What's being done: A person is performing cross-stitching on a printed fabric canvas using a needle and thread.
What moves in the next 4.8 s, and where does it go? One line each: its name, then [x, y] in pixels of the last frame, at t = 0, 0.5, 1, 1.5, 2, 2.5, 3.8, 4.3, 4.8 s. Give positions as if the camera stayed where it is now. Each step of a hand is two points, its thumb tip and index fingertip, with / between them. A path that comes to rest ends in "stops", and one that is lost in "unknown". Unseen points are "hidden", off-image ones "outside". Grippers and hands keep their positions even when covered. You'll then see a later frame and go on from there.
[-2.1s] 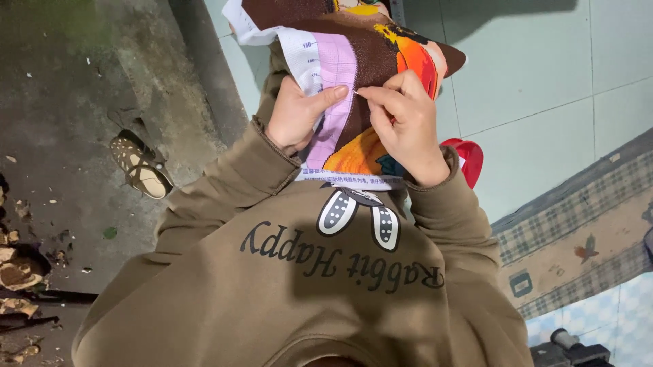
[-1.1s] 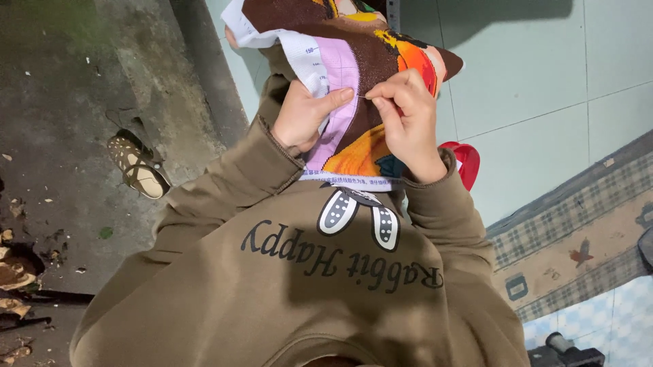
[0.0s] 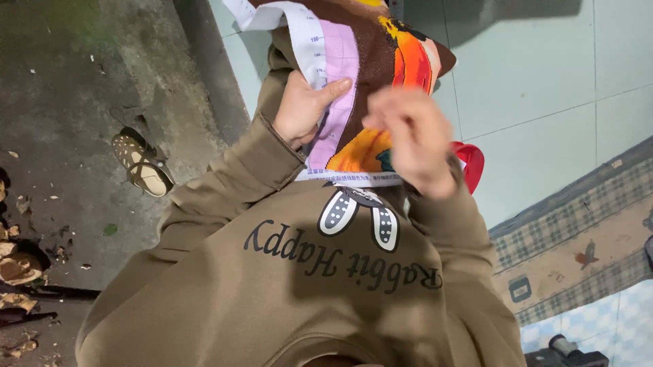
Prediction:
needle with brown thread: [367, 102] [373, 120] [358, 89] [359, 92] [360, 92] [361, 93] [484, 140] [389, 96] [386, 96]
left hand: [344, 84]/[344, 79] [343, 92]/[344, 87] [344, 91]/[347, 85] [345, 92]/[347, 83] [347, 91]/[351, 72] [348, 92]/[351, 73] [334, 91]/[337, 78] [330, 35]/[331, 25] [320, 103]/[330, 85]
right hand: [388, 113]/[385, 107] [385, 125]/[383, 127] [373, 101]/[364, 91] [366, 98]/[364, 92] [373, 95]/[365, 92] [374, 96]/[366, 95] [521, 161]/[533, 152] [399, 95]/[398, 89] [396, 98]/[394, 94]

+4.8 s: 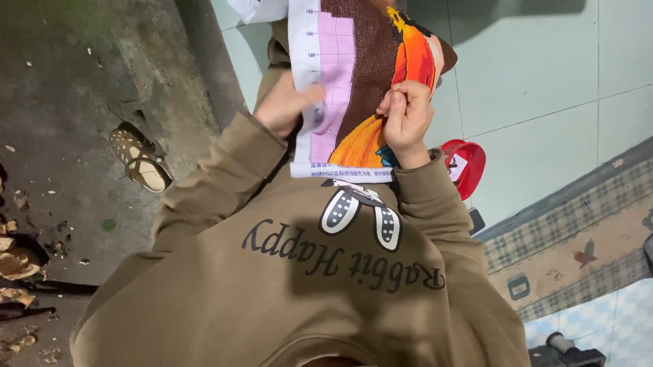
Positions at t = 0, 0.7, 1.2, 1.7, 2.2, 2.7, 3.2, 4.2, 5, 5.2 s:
needle with brown thread: [389, 91] [366, 97] [357, 83] [360, 83] [360, 87] [357, 84] [414, 203] [358, 87] stops
left hand: [321, 97]/[332, 79] [335, 85]/[337, 70] [341, 84]/[345, 67] [344, 88]/[346, 67] [346, 85]/[350, 66] [348, 87]/[351, 69] [338, 83]/[339, 65] [344, 89]/[346, 72] stops
right hand: [399, 93]/[397, 89] [377, 99]/[373, 94] [372, 98]/[361, 85] [373, 99]/[365, 84] [375, 92]/[367, 88] [360, 90]/[359, 78] [442, 226]/[448, 247] [372, 99]/[363, 88] [373, 92]/[365, 89] [373, 92]/[365, 91]

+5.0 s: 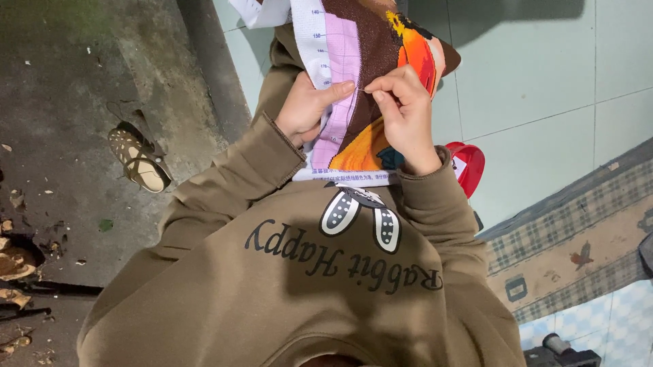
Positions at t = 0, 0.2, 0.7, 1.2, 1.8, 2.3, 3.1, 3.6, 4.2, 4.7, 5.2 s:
needle with brown thread: [361, 90] [362, 91] [362, 90] [366, 86] [364, 105] [360, 90] [365, 92] [364, 91] [394, 206] [361, 93] [358, 92]
right hand: [376, 94]/[368, 91] [376, 94]/[368, 93] [374, 94]/[368, 91] [376, 92]/[371, 88] [376, 111]/[369, 105] [375, 103]/[365, 92] [379, 95]/[370, 93] [372, 96]/[371, 92] [422, 216]/[424, 231] [375, 103]/[367, 93] [371, 103]/[362, 92]

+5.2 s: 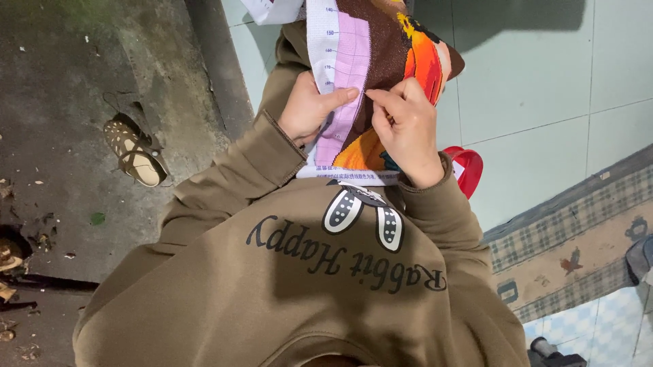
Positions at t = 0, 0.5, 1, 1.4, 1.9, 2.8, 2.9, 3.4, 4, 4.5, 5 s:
needle with brown thread: [365, 93] [368, 94] [369, 94] [369, 95] [393, 85] [366, 96] [365, 96] [369, 96] [371, 98] [360, 95] [394, 204]
left hand: [351, 96]/[355, 80] [353, 94]/[357, 79] [356, 92]/[359, 76] [356, 94]/[360, 79] [352, 91]/[355, 73] [351, 98]/[355, 81] [351, 97]/[355, 80] [354, 95]/[358, 81] [358, 98]/[361, 75] [365, 99]/[357, 85] [349, 93]/[352, 79]
right hand: [377, 105]/[370, 94] [375, 100]/[373, 94] [383, 99]/[375, 97] [381, 99]/[375, 97] [424, 84]/[429, 77] [379, 107]/[371, 96] [377, 108]/[370, 96] [379, 100]/[376, 97] [386, 101]/[377, 99] [362, 93]/[351, 94] [407, 195]/[405, 205]

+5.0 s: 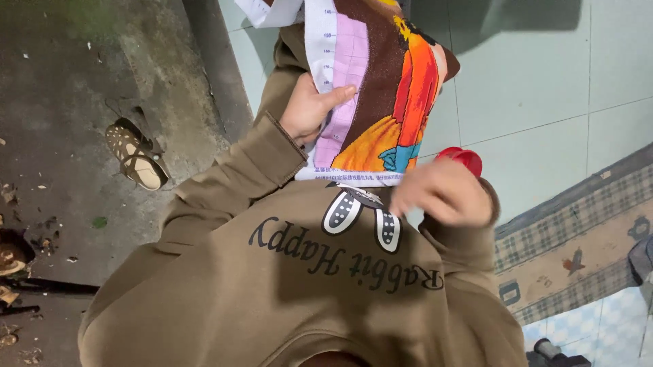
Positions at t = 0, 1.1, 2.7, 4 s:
printed cross-stitch canvas: [382, 72] [385, 71] [390, 81] [407, 86]
needle with brown thread: [394, 204] [367, 93] [465, 118] [393, 105]
left hand: [349, 93]/[353, 80] [352, 92]/[357, 79] [358, 87]/[348, 69] [126, 135]/[132, 171]
right hand: [407, 195]/[404, 205] [376, 98]/[374, 94] [524, 127]/[520, 127] [401, 108]/[397, 107]

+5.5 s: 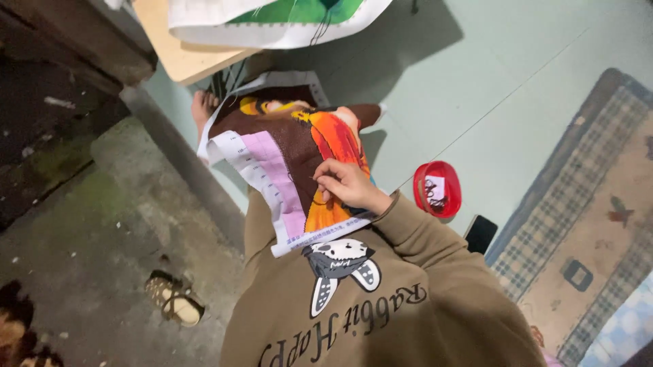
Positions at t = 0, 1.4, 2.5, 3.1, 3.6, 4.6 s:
printed cross-stitch canvas: [301, 163] [308, 152] [307, 150] stops
needle with brown thread: [313, 178] [318, 217] [289, 173] [293, 173] [290, 164] [290, 168]
left hand: [189, 237]/[202, 209] [290, 172]/[281, 162] [286, 173]/[281, 163] [288, 173]/[279, 163] [286, 170]/[284, 158] [283, 170]/[280, 157]
right hand: [324, 179]/[318, 179] [324, 209]/[321, 212] [299, 173]/[291, 170] [304, 166]/[295, 170] [300, 162]/[294, 160] [304, 173]/[293, 168]

